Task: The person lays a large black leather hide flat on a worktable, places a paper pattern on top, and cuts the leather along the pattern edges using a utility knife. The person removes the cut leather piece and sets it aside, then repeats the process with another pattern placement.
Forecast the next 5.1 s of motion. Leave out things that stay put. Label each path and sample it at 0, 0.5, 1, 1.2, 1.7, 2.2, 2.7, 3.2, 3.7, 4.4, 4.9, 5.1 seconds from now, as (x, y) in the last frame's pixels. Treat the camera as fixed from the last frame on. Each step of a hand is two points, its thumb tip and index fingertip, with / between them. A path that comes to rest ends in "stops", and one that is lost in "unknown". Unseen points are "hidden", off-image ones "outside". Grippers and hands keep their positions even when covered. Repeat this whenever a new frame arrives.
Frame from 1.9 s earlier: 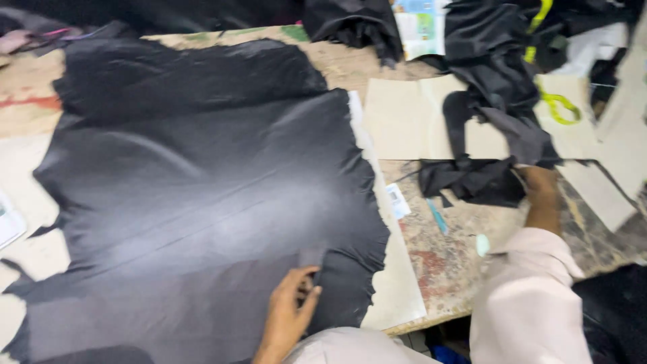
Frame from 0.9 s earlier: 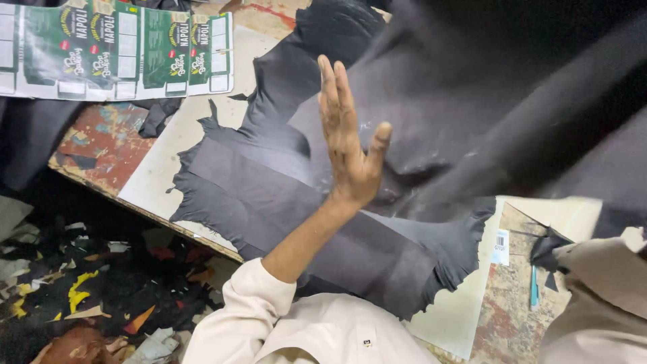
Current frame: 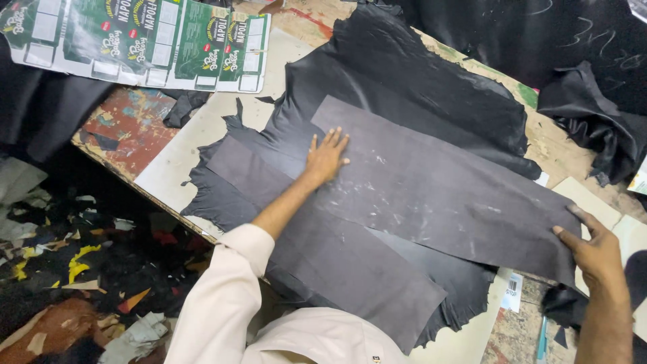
wide grey leather pattern panel: (440, 192) (399, 177) (395, 179) (391, 179) (381, 173) (375, 168) (367, 155) (370, 156) (380, 168) (387, 176) (382, 179) (373, 174)
left hand: (348, 161)/(347, 134) (343, 165)/(337, 139) (357, 156)/(332, 127) (361, 162)/(336, 132) (362, 166)/(336, 131) (391, 187)/(387, 153) (397, 191)/(387, 152) (396, 193)/(387, 153) (397, 195)/(385, 156) (342, 129)/(325, 105) (286, 85)/(274, 78) (287, 86)/(279, 83)
right hand: (554, 231)/(566, 207) (482, 239)/(494, 223) (477, 246)/(488, 232) (484, 252)/(492, 240) (474, 276)/(483, 262) (489, 263)/(488, 251) (422, 262)/(428, 234) (427, 260)/(445, 246) (480, 274)/(487, 260) (447, 275)/(458, 256) (441, 272)/(453, 251) (442, 272)/(454, 251)

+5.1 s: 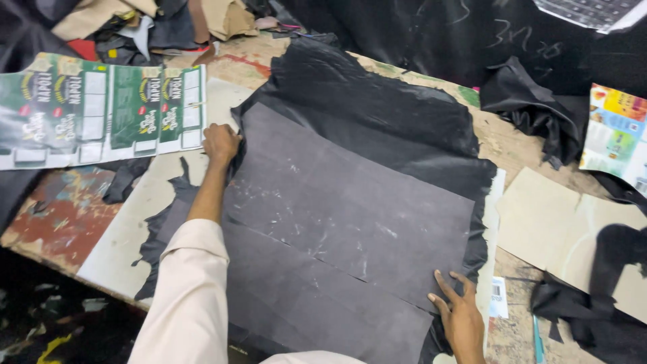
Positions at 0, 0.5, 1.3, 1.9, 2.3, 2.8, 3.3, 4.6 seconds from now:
wide grey leather pattern panel: (344, 207) (346, 208) (354, 203) (350, 203) (358, 211) stops
narrow grey leather pattern panel: (303, 293) (303, 293) (303, 293) (303, 293) (296, 294) (297, 296) (290, 297) (276, 297)
left hand: (240, 136)/(230, 135) (207, 133)/(209, 125) (291, 189)/(260, 164) (267, 190)/(245, 167) (252, 276)/(246, 256) (244, 273)/(223, 248) (240, 277)/(218, 252) (269, 302)/(255, 273)
right hand: (430, 299)/(437, 273) (426, 297)/(432, 273) (434, 290)/(438, 268) (433, 292)/(439, 271) (418, 356)/(416, 338) outside/(413, 343) outside/(416, 345) outside

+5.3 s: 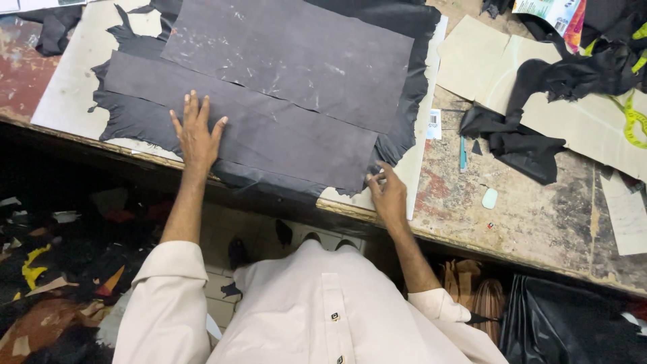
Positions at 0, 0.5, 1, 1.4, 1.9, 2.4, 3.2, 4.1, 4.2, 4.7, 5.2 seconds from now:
narrow grey leather pattern panel: (248, 126) (248, 121) (248, 121) (248, 121) (250, 127) (252, 133) (261, 132) (270, 126) (266, 124) (248, 122) (248, 122)
large black leather hide: (278, 71) (275, 68) (283, 72) (281, 65) (285, 77) (285, 77) (285, 77) (285, 77) (285, 77) (218, 30) outside
left hand: (226, 119)/(206, 96) (359, 155)/(357, 130) (361, 153)/(361, 126) (360, 151)/(360, 125) (337, 139)/(336, 118) (242, 131)/(211, 110) (241, 129)/(205, 115) (252, 128)/(220, 111) (234, 121)/(207, 106) (94, 82)/(63, 86) (89, 71)/(85, 72)
right hand: (371, 180)/(379, 163) (401, 103)/(417, 100) (415, 95)/(417, 87) (410, 86)/(418, 81) (363, 159)/(357, 145) (356, 178)/(350, 159) (357, 171)/(348, 153) (363, 164)/(360, 155) (356, 161)/(350, 152) (254, 121)/(221, 103) (206, 123)/(187, 90)

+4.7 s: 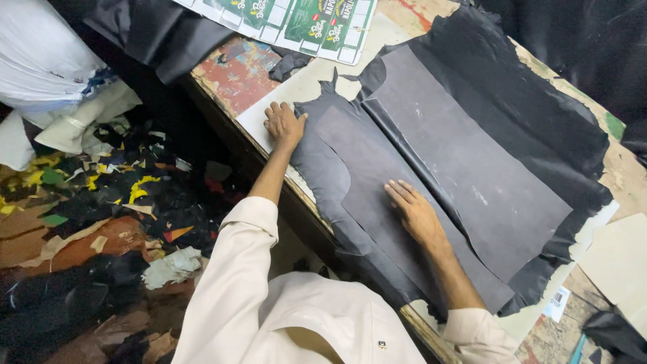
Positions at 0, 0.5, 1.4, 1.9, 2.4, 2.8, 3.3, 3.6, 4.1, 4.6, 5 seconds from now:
narrow grey leather pattern panel: (404, 207) (404, 207) (404, 207) (404, 207) (404, 207) (404, 207) (404, 207) (404, 207) (390, 208) (386, 182) (381, 187)
large black leather hide: (455, 162) (439, 119) (440, 123) (442, 133) (449, 137) (454, 142) (456, 150) (460, 154) (450, 171) stops
left hand: (305, 116)/(286, 108) (307, 107)/(305, 106) (304, 105)/(296, 104) (305, 104)/(297, 102) (313, 103)/(307, 98) (308, 99)/(306, 92) (309, 100)/(306, 92) (309, 99)/(307, 93) (335, 136)/(330, 125) (340, 136)/(336, 124) (338, 138)/(335, 127)
right hand: (402, 212)/(388, 185) (364, 191)/(367, 160) (358, 191)/(358, 162) (349, 187)/(349, 159) (348, 187)/(348, 158) (349, 187)/(349, 159) (349, 189)/(349, 161) (349, 189)/(349, 162) (352, 188)/(353, 160) (445, 251)/(436, 232) (498, 306)/(492, 287)

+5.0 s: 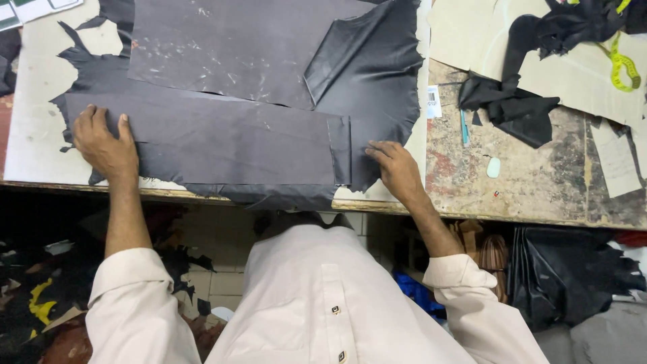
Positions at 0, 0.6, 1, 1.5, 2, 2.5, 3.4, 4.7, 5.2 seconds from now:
narrow grey leather pattern panel: (217, 136) (220, 135) (218, 132) (233, 135) (232, 130) (238, 135) (225, 131) stops
teal utility knife: (464, 128) (464, 128) (464, 128) (464, 128) (464, 128) (464, 128) (464, 128) (368, 179) (428, 184)
left hand: (124, 124)/(107, 116) (122, 121)/(105, 114) (119, 118)/(103, 112) (122, 121)/(106, 115) (120, 118)/(104, 113) (113, 116)/(99, 111) (361, 170)/(366, 145) (361, 174)/(371, 157) (363, 174)/(372, 159)
right hand: (380, 160)/(366, 149) (373, 162)/(365, 158) (340, 166)/(326, 161) (385, 151)/(380, 150) (387, 171)/(373, 164) (388, 180)/(372, 167) (446, 132)/(442, 122) (377, 187)/(366, 178) (441, 188)/(430, 180)

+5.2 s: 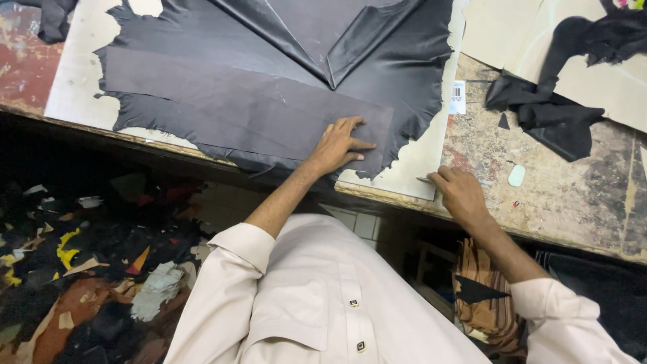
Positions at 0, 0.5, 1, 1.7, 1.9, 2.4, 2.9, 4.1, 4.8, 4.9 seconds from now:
teal utility knife: (430, 181) (409, 161) (389, 117) (368, 197) (371, 195) (253, 137) (159, 128) (198, 132) (300, 143) (318, 147)
left hand: (362, 162)/(373, 147) (368, 153)/(376, 119) (366, 156)/(381, 109) (365, 157)/(378, 106) (361, 154)/(374, 102) (162, 113)/(160, 96) (163, 122)/(155, 93) (164, 119)/(157, 89) stops
right hand: (442, 186)/(431, 176) (408, 164)/(414, 154) (386, 121)/(393, 111) (363, 201)/(369, 191) (371, 201)/(379, 198) (260, 145)/(253, 132) (176, 133)/(158, 125) (208, 136)/(191, 130) (308, 150)/(290, 142) (325, 153)/(307, 146)

